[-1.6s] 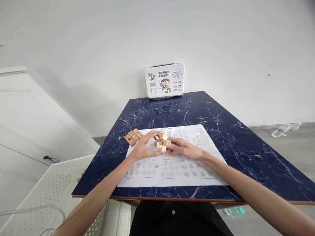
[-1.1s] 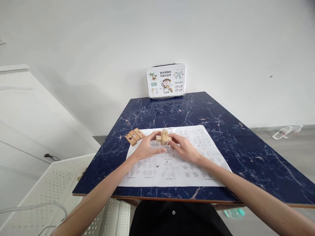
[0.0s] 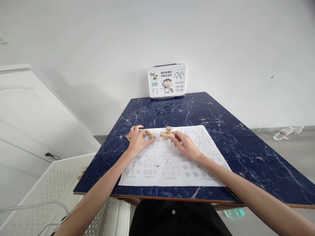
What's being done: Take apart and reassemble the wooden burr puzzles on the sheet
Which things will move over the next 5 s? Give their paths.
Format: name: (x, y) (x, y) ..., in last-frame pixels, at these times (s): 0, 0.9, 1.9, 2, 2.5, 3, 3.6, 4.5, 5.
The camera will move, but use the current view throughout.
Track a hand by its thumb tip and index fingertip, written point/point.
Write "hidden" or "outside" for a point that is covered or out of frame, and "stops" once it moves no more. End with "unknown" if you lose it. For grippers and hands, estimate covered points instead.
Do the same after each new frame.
pale notched wooden block: (149, 134) hidden (150, 135) (150, 135) (152, 140) (158, 139) (151, 136) (142, 131) (142, 131)
pale notched wooden block: (166, 136) (165, 141) (170, 134) (170, 134) (167, 133) (164, 137) (162, 129) (148, 129) (148, 129)
pale notched wooden block: (168, 131) (161, 140) (155, 133) (155, 133) (160, 135) (161, 138) (159, 131) (145, 130) (145, 130)
left hand: (155, 139)/(149, 135) (165, 149)/(164, 134) (156, 138)/(151, 128) (156, 138)/(152, 127) (162, 142)/(159, 130) (164, 143)/(166, 133) (163, 133)/(162, 126) (142, 142)/(135, 126) (143, 138)/(135, 129)
right hand: (171, 137)/(169, 138) (167, 143)/(166, 145) (172, 139)/(167, 133) (171, 140)/(166, 133) (170, 142)/(162, 137) (170, 143)/(162, 135) (171, 142)/(164, 136) (172, 143)/(166, 138) (172, 144)/(167, 138)

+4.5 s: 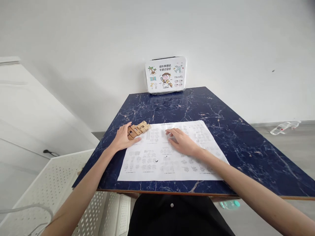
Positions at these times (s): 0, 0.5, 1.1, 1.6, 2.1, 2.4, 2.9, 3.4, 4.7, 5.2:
brown wooden plank with closed slot: (136, 130) (135, 130) (147, 142) (169, 138) (169, 137) (173, 128) (174, 130) (174, 128) (171, 124) (171, 128)
brown notched wooden plank: (130, 136) hidden hidden (158, 141) (157, 138) (155, 138) (155, 139) (157, 135) (165, 127) (167, 131)
brown notched wooden plank: (132, 132) (131, 133) (145, 146) (165, 139) stops
left hand: (141, 138)/(133, 122) (141, 134)/(133, 125) (152, 149)/(146, 135) (168, 151)/(165, 128) (162, 149)/(160, 128) (160, 149)/(159, 128) (159, 145)/(159, 130) (157, 140)/(150, 141) (160, 131)/(159, 137) (162, 133)/(161, 139)
right hand: (171, 139)/(164, 134) (171, 139)/(165, 134) (171, 139)/(165, 134) (170, 137)/(168, 130) (168, 147)/(166, 130) (171, 133)/(172, 121) (172, 129)/(170, 127) (173, 127)/(170, 127) (170, 133)/(166, 121) (171, 134)/(166, 120)

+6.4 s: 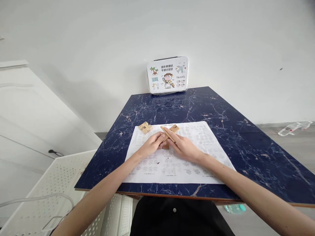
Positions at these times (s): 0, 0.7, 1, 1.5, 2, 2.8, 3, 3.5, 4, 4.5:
brown wooden plank with closed slot: (168, 135) (155, 124) (155, 125) (155, 124) (158, 125) (159, 130) (159, 130) (158, 130) (159, 131) hidden
brown notched wooden plank: (173, 130) (156, 120) (157, 121) (156, 120) (159, 121) (160, 134) (160, 134) (159, 134) (158, 136) hidden
brown notched wooden plank: (166, 146) (166, 146) (166, 141) (170, 134) (172, 128) (166, 137) stops
left hand: (167, 134)/(166, 141) (155, 125)/(152, 133) (155, 125)/(153, 133) (155, 125)/(156, 129) (159, 127)/(160, 131) (161, 132)/(158, 139) (160, 133)/(158, 138) (160, 132)/(156, 137) (159, 133)/(154, 138) (162, 136)/(157, 142)
right hand: (169, 141)/(163, 127) (165, 146)/(163, 127) (164, 151)/(162, 131) (167, 140)/(170, 128) (171, 136)/(172, 122) (168, 148)/(165, 129) (169, 147)/(164, 131) (171, 145)/(163, 131) (169, 147)/(163, 131) (172, 140)/(163, 129)

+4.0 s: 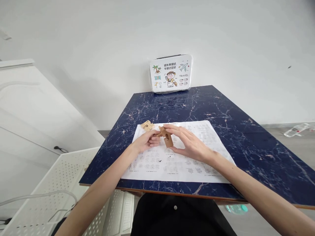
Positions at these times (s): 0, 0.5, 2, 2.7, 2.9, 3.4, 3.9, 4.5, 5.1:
brown wooden plank with closed slot: (161, 129) hidden (171, 131) (191, 119) (202, 119) (211, 121) stops
brown notched wooden plank: (160, 134) hidden (171, 128) (192, 118) (203, 118) (209, 121) stops
brown notched wooden plank: (168, 138) (169, 136) (165, 128) (187, 118) (198, 115) (205, 120) stops
pale notched wooden block: (145, 127) (145, 127) (145, 127) (145, 127) (145, 127) (146, 127) (147, 127) (161, 139) (161, 138)
pale notched wooden block: (150, 125) (150, 125) (150, 125) (150, 125) (150, 125) (150, 125) (150, 124) (171, 138) (172, 138)
pale notched wooden block: (147, 126) (147, 126) (147, 126) (147, 126) (147, 126) (147, 126) (149, 126) (166, 138) (166, 142)
left hand: (161, 132)/(156, 136) (165, 134)/(159, 140) (169, 136)/(174, 135) (161, 125)/(160, 132) (163, 127)/(160, 134) (147, 124)/(145, 121) (155, 129)/(147, 118) (171, 148)/(170, 130) (164, 148)/(164, 133)
right hand: (171, 146)/(165, 129) (174, 139)/(166, 127) (176, 129)/(173, 131) (190, 120)/(189, 122) (193, 119)/(193, 121) (173, 132)/(175, 138) (170, 136)/(173, 139) (174, 132)/(175, 136) (170, 140)/(171, 131)

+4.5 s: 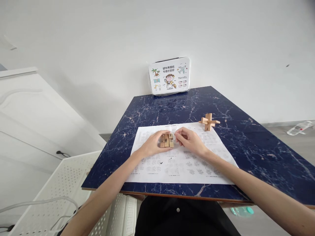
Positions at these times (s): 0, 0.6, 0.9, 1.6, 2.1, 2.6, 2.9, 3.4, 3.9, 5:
pale notched wooden block: (162, 141) (162, 141) (159, 132) (162, 135) (164, 140) (163, 142) (164, 142) (163, 137) (163, 137) (165, 135)
pale notched wooden block: (171, 140) (172, 140) (173, 142) (173, 136) (171, 142) (168, 144) (168, 142) (166, 136) (166, 137) (170, 136)
left hand: (172, 149)/(171, 132) (166, 150)/(165, 135) (163, 141)/(161, 124) (166, 145)/(163, 128) (170, 150)/(172, 135) (171, 154)/(173, 141) (173, 152)/(172, 143) (169, 146)/(169, 132) (169, 148)/(169, 130) (168, 143)/(169, 131)
right hand: (174, 134)/(176, 137) (171, 142)/(172, 133) (170, 149)/(171, 137) (172, 143)/(168, 128) (173, 147)/(163, 134) (177, 145)/(161, 141) (180, 144)/(161, 140) (171, 150)/(160, 135) (170, 139)/(170, 137) (170, 144)/(169, 140)

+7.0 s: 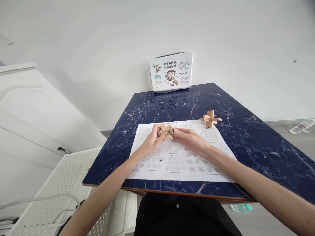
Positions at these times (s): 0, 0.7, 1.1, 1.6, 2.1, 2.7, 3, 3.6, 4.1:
pale notched wooden block: (165, 130) (163, 134) (167, 133) (167, 134) (169, 135) (166, 134) (168, 137) (167, 137) (181, 121)
pale notched wooden block: (168, 132) (167, 136) (167, 137) (167, 138) (169, 139) (168, 136) (171, 140) (170, 139) (182, 121)
pale notched wooden block: (171, 132) (170, 134) (170, 133) (170, 134) (172, 134) (171, 131) (171, 135) (172, 135) (184, 120)
left hand: (167, 133)/(166, 127) (173, 144)/(169, 129) (165, 130)/(170, 126) (167, 130)/(170, 127) (166, 133)/(171, 127) (174, 144)/(170, 127) (177, 150)/(173, 131) (175, 148)/(172, 130) (168, 136)/(164, 119)
right hand: (173, 131)/(166, 132) (172, 134)/(164, 133) (173, 132)/(164, 132) (172, 135)/(165, 132) (172, 134)/(165, 134) (171, 134)/(167, 130) (173, 133)/(172, 136) (172, 134)/(174, 139) (183, 121)/(186, 128)

